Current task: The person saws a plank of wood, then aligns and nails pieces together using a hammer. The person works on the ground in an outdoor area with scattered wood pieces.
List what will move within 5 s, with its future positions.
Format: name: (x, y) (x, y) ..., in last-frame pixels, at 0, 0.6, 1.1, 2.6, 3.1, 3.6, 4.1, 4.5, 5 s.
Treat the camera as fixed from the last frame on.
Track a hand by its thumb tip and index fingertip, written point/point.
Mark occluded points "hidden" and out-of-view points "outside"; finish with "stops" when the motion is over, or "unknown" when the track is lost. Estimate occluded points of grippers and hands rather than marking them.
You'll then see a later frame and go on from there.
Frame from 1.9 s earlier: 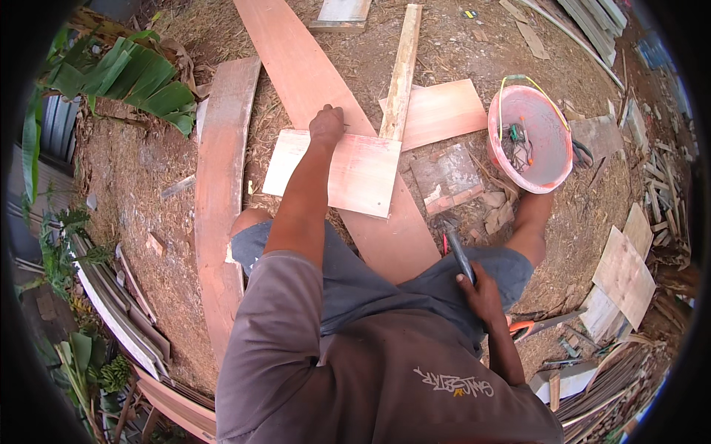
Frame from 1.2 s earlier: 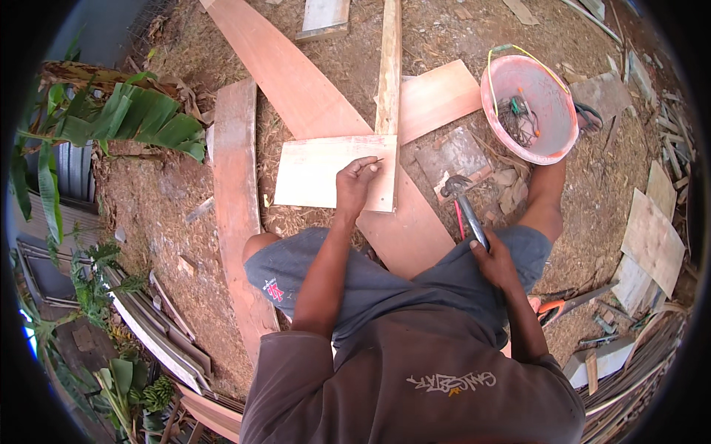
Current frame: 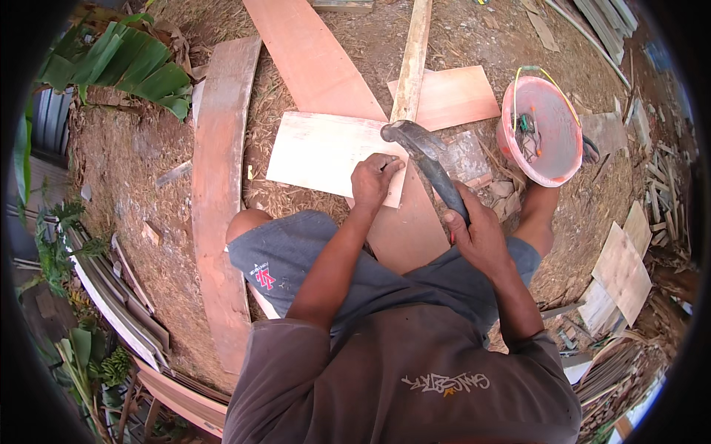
claw hammer with dark handle: (431, 166) (427, 177) (435, 173) (418, 191) (425, 179) (429, 171) (420, 169) (475, 172) (475, 172)
hand saw with orange handle: (555, 312) (555, 312) (555, 312) (555, 312) (555, 312) (555, 312) (555, 312) (555, 312) (535, 315)
pale plywood panel with attached wooden batten: (338, 155) (338, 155) (337, 156) (339, 154) (339, 154) (338, 156) (340, 153) (327, 147) (322, 139)
left hand: (401, 164)/(394, 162) (396, 169)/(392, 163) (367, 167)/(358, 144) (366, 165)/(360, 143) (360, 165)/(357, 143) (360, 164)/(357, 144) (356, 159)/(352, 140) (317, 163)/(284, 174) (316, 157)/(324, 164)
right hand: (446, 212)/(452, 187) (440, 211)/(449, 191) (445, 207)/(454, 184) (442, 230)/(449, 215) (448, 226)/(457, 211) (447, 219)/(456, 205) (439, 212)/(447, 203) (506, 218)/(523, 202) (507, 309)/(521, 310)

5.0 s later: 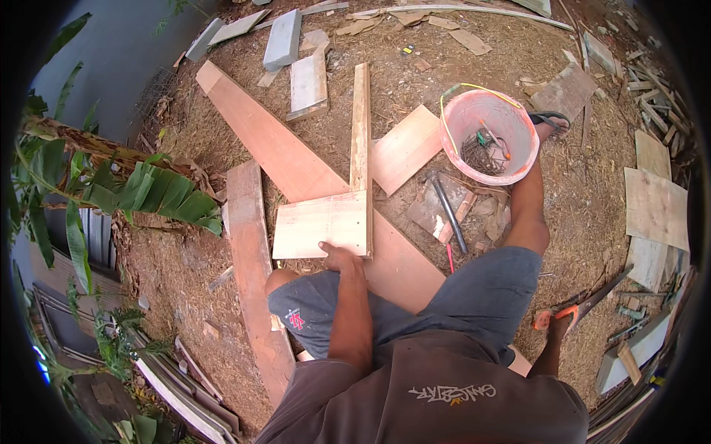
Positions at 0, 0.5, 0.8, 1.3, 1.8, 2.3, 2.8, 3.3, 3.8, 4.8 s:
hand saw with orange handle: (580, 307) (588, 297) (614, 238) (413, 210) (413, 240) (376, 193) (364, 176) (363, 187) (383, 208) (425, 269)
pale plywood panel with attached wooden batten: (322, 226) (259, 188) (290, 182) (316, 175) (313, 170) (310, 165) (313, 172) (307, 168) (308, 171) (314, 173)
left hand: (318, 241)/(330, 245) (251, 212)/(264, 210) (275, 203)/(290, 202) (302, 186)/(291, 195) (303, 183)/(290, 193) (304, 181)/(292, 194) (303, 185)/(295, 197) (300, 186)/(290, 196) (300, 189)/(289, 200) (304, 190)/(301, 202)
right hand: (553, 315)/(570, 309) (572, 299)/(583, 299) (594, 259)/(597, 258) (438, 254)/(447, 247) (426, 280)/(435, 271) (399, 231)/(407, 228) (384, 213)/(393, 209) (380, 230)/(389, 222) (392, 246)/(399, 238) (436, 305)/(439, 291)

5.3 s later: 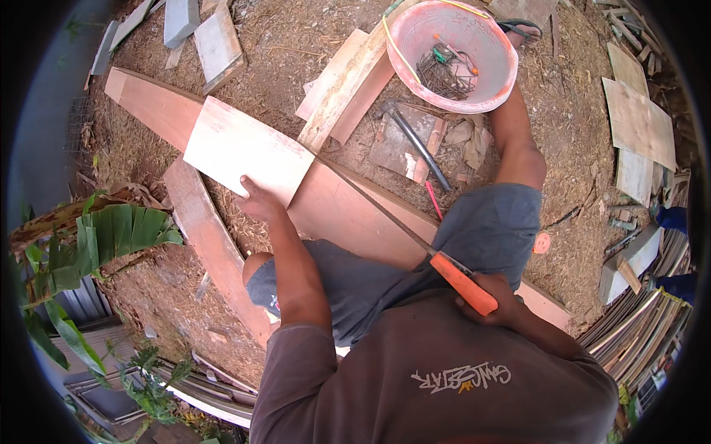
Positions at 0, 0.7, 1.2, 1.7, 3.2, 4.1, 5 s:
hand saw with orange handle: (422, 244) (363, 198) (399, 222) (426, 247) (379, 206) (335, 171) (430, 241)
pale plywood panel with attached wooden batten: (249, 150) (246, 153) (249, 152) (249, 155) (256, 157) (253, 163) (260, 162)
left hand: (243, 176)/(247, 190) (242, 179)/(245, 190) (243, 179)/(249, 193) (246, 180)/(253, 197) (252, 182)/(258, 201) (251, 191)/(261, 205) (253, 188)/(264, 203)
right hand: (445, 295)/(445, 273) (388, 242)/(391, 227) (422, 268)/(421, 250) (450, 300)/(452, 285) (406, 259)/(410, 244) (364, 212)/(367, 199) (459, 298)/(460, 281)

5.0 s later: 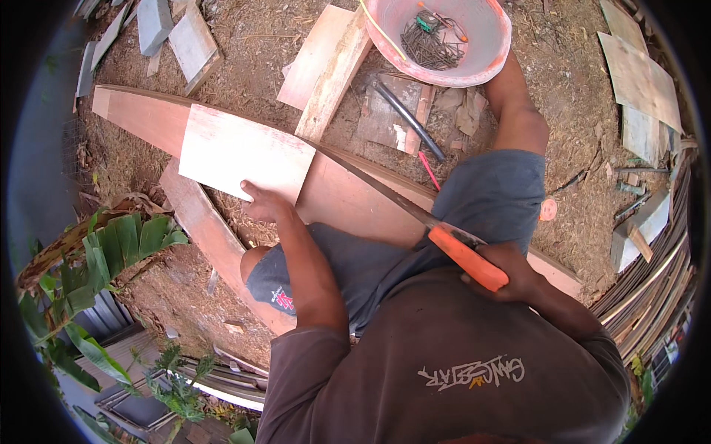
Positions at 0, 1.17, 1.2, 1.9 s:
hand saw with orange handle: (422, 218) (437, 236) (426, 228) (309, 151)
right hand: (456, 277)/(457, 259) (474, 299)/(475, 280) (455, 280)/(455, 262) (348, 187)/(348, 175)

